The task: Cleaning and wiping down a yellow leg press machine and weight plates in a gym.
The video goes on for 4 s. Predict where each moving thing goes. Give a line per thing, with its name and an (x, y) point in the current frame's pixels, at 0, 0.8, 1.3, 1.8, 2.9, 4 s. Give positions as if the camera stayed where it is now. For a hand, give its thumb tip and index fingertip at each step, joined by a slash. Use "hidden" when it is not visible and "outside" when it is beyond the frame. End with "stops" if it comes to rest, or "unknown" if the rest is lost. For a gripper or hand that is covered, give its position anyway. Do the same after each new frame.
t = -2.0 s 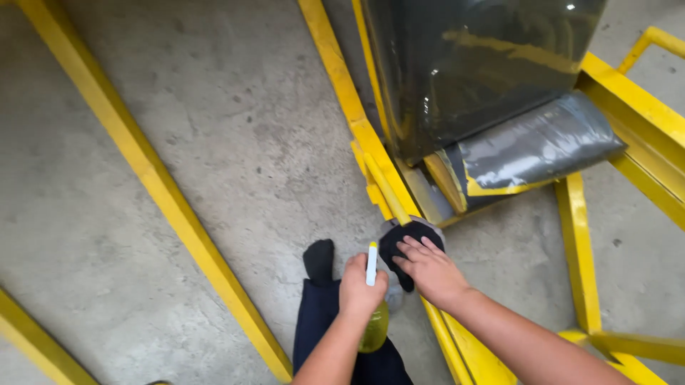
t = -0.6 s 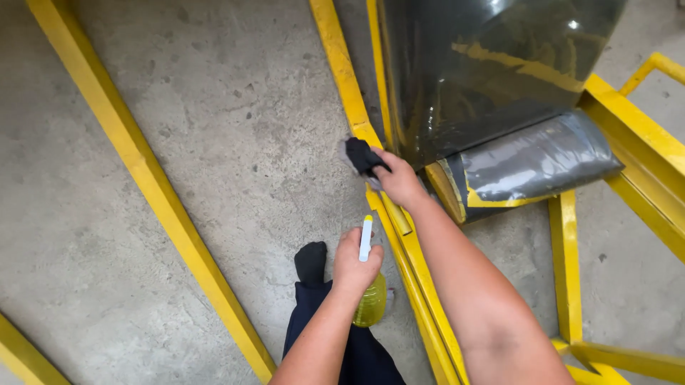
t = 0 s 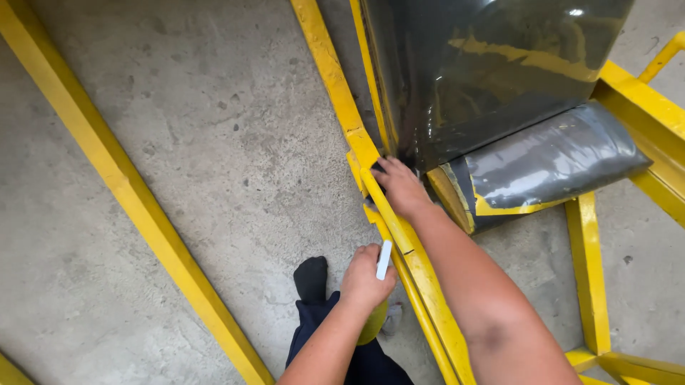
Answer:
yellow spray bottle with white trigger head: (375, 306) (369, 383) outside outside outside outside
black and grey cleaning cloth: (378, 173) (381, 215) outside (434, 293) (410, 217) outside
left hand: (387, 268)/(381, 254) (385, 333)/(375, 316) outside outside/(449, 384) (443, 351)/(434, 338) outside
right hand: (385, 190)/(375, 172) (371, 236)/(360, 217) outside (456, 308)/(435, 284) (422, 245)/(410, 219) outside

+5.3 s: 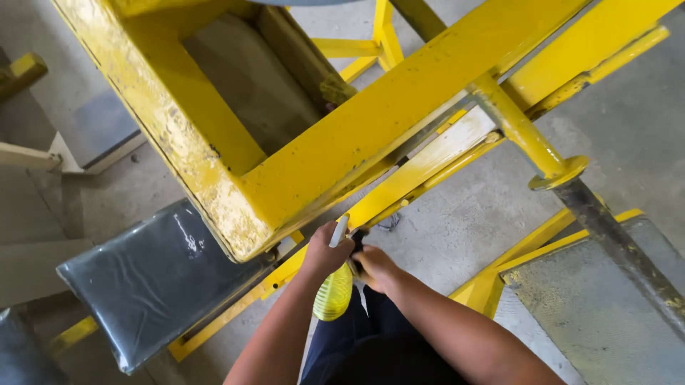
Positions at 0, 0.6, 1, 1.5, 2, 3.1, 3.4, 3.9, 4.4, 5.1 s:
yellow spray bottle with white trigger head: (335, 282) (376, 258) (382, 256) (384, 270) (445, 286) (350, 316) (380, 376) outside (440, 369) (347, 309)
black and grey cleaning cloth: (359, 248) (447, 173) (489, 162) (447, 245) (524, 213) (404, 225) (615, 283) (568, 183) (553, 201) (517, 211)
left hand: (350, 241)/(345, 233) (404, 227)/(398, 218) (410, 229)/(406, 223) (418, 243)/(411, 233) (474, 263)/(472, 250) (349, 269)/(342, 248) (374, 329)/(349, 307) (529, 377)/(477, 334) (556, 284)/(482, 241) (426, 215)/(378, 171)
right hand: (356, 253)/(351, 250) (437, 188)/(438, 185) (467, 185)/(467, 180) (439, 262)/(436, 250) (510, 234)/(527, 217) (407, 239)/(404, 212) (610, 328)/(601, 262) (568, 220)/(573, 185) (523, 258)/(525, 217) (527, 242)/(509, 198)

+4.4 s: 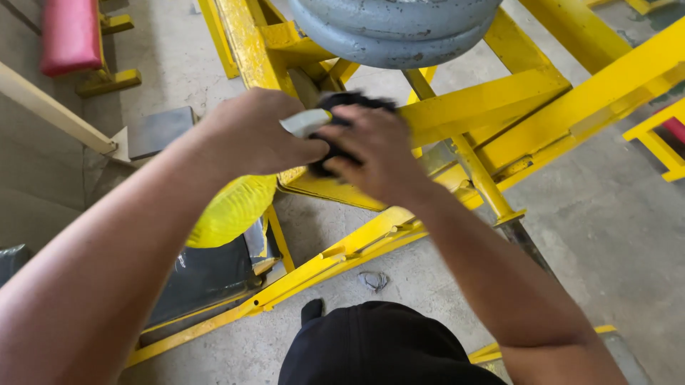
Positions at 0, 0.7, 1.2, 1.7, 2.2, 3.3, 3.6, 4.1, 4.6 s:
yellow spray bottle with white trigger head: (241, 195) (207, 155) (191, 143) (264, 120) (369, 138) (332, 151) (325, 148) (206, 86) (85, 78)
black and grey cleaning cloth: (349, 128) (328, 131) (246, 27) (452, 83) (479, 98) (436, 166) (493, 136) (398, 1) outside
left hand: (320, 157)/(298, 139) (260, 105)/(249, 85) (228, 94)/(227, 87) (333, 98)/(338, 87) (438, 127)/(438, 107) (409, 144)/(409, 121) (403, 129)/(405, 105) (301, 51)/(279, 21) (173, 2)/(160, 11)
right hand: (333, 169)/(329, 133) (336, 157)/(322, 119) (247, 52)/(229, 32) (458, 104)/(457, 80) (452, 138)/(454, 115) (421, 200)/(442, 164) (495, 163)/(503, 130) (420, 9)/outside (341, 14)/outside

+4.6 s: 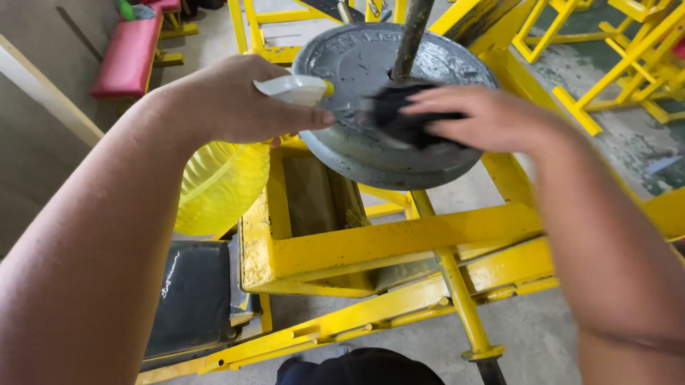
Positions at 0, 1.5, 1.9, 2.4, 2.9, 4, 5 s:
yellow spray bottle with white trigger head: (227, 169) (314, 119) (315, 110) (320, 126) (312, 165) (306, 139) (306, 139)
black and grey cleaning cloth: (409, 115) (451, 94) (408, 105) (471, 115) (437, 127) (392, 69) (435, 110)
left hand: (328, 125)/(296, 116) (413, 100)/(383, 70) (417, 77)/(376, 58) (413, 98)/(378, 69) (410, 135)/(387, 115) (397, 71)/(370, 74) (400, 82)/(352, 72)
right hand: (436, 132)/(411, 110) (423, 107)/(434, 98) (383, 132)/(381, 101) (430, 147)/(448, 118) (399, 169)/(413, 131) (368, 91)/(350, 83) (446, 137)/(423, 109)

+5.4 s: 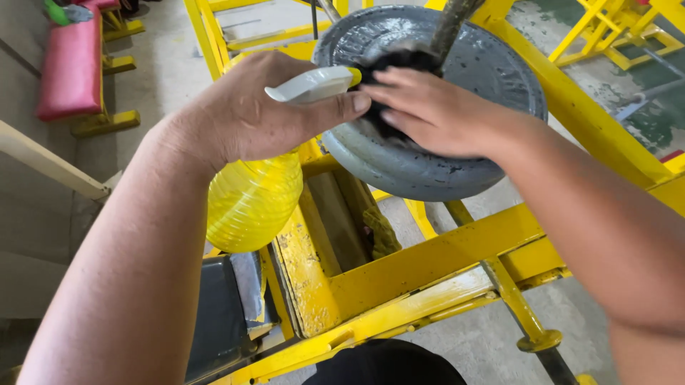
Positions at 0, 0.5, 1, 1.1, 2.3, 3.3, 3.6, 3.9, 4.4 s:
yellow spray bottle with white trigger head: (261, 180) (261, 177) (261, 169) (252, 150) (367, 249) (281, 199) (275, 203) (297, 207) (252, 179)
black and grey cleaning cloth: (394, 90) (369, 142) (333, 44) (342, 53) (438, 112) (383, 123) (426, 133) (328, 53) (403, 149)
left hand: (364, 108)/(333, 101) (354, 99)/(325, 103) (334, 92)/(304, 96) (324, 76)/(290, 64) (529, 194)/(458, 170) (374, 108)/(355, 107) (355, 124)/(340, 119) (374, 114)/(337, 133) (322, 92)/(301, 96)
right hand: (389, 112)/(369, 82) (387, 166)/(349, 142) (297, 112)/(288, 56) (294, 133)/(295, 74) (442, 191)/(434, 151) (414, 160)/(365, 127) (458, 173)/(413, 145) (333, 111)/(309, 56) (427, 183)/(388, 162)

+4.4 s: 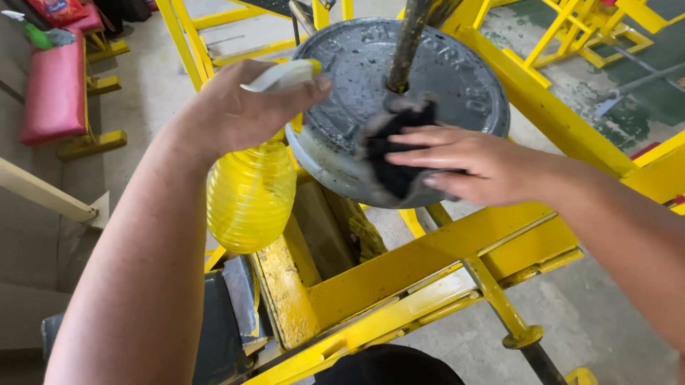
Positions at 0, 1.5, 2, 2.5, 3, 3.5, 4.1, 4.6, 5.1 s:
yellow spray bottle with white trigger head: (255, 178) (288, 136) (280, 167) (294, 132) (299, 152) (313, 159) (309, 154) (293, 160) (261, 157)
black and grey cleaning cloth: (400, 150) (400, 153) (329, 53) (415, 117) (435, 34) (406, 36) (422, 41) (399, 48) (355, 110)
left hand: (320, 96)/(302, 100) (380, 38)/(352, 48) (360, 90)/(337, 106) (377, 62)/(344, 64) (391, 80)/(357, 97) (415, 100)/(372, 85) (411, 95)/(383, 104) (387, 99)/(355, 111) (353, 91)/(329, 92)
right hand: (424, 183)/(386, 162) (423, 184)/(391, 145) (335, 94)/(318, 70) (437, 150)/(406, 120) (431, 78)/(410, 61) (419, 67)/(403, 48) (449, 11)/(433, 1) (408, 53)/(405, 38) (362, 103)/(355, 90)

